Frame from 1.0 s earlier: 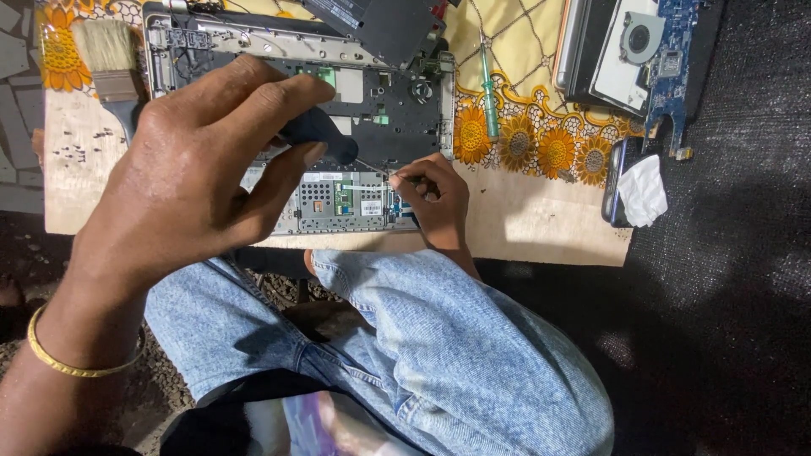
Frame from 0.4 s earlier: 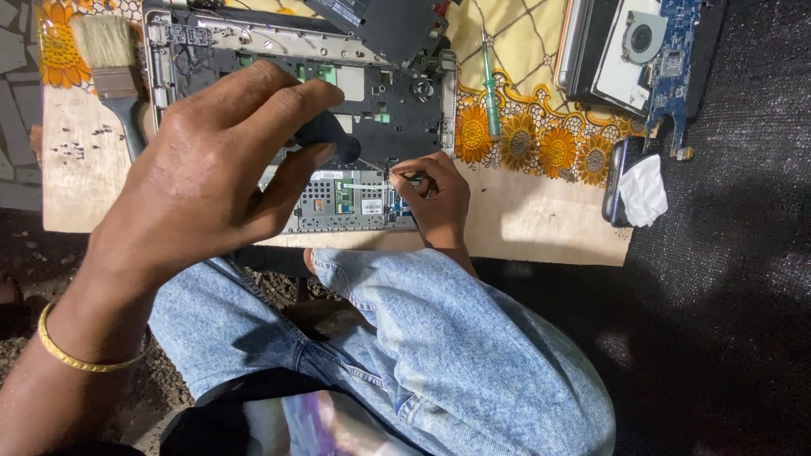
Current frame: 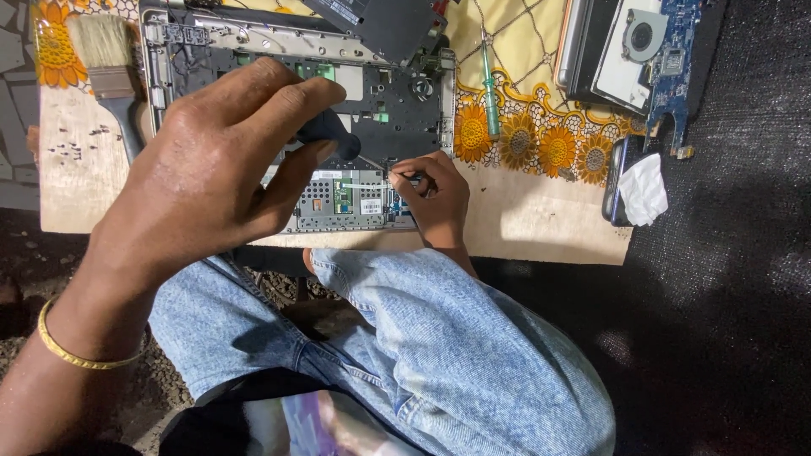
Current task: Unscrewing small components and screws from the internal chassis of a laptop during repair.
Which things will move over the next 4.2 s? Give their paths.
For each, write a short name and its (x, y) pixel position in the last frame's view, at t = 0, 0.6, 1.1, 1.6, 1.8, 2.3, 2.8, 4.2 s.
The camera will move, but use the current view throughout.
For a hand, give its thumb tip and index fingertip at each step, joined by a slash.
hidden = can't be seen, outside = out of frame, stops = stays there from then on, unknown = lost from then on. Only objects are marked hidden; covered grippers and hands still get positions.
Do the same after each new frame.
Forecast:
black-handled screwdriver: (333, 137) (332, 134) (327, 137) (324, 135) (325, 136) (336, 141) (339, 140) (370, 137)
left hand: (325, 140)/(334, 94) (324, 141)/(335, 93) (314, 147)/(328, 94) (314, 142)/(322, 88) (314, 145)/(326, 92) (344, 154)/(346, 106) (366, 153)/(350, 101) (399, 164)/(391, 109)
right hand: (395, 174)/(394, 171) (392, 170)/(390, 167) (386, 176)/(387, 162) (386, 173)/(386, 176) (387, 173)/(387, 176) (389, 176)/(392, 176) (405, 177)/(398, 168) (418, 165)/(424, 159)

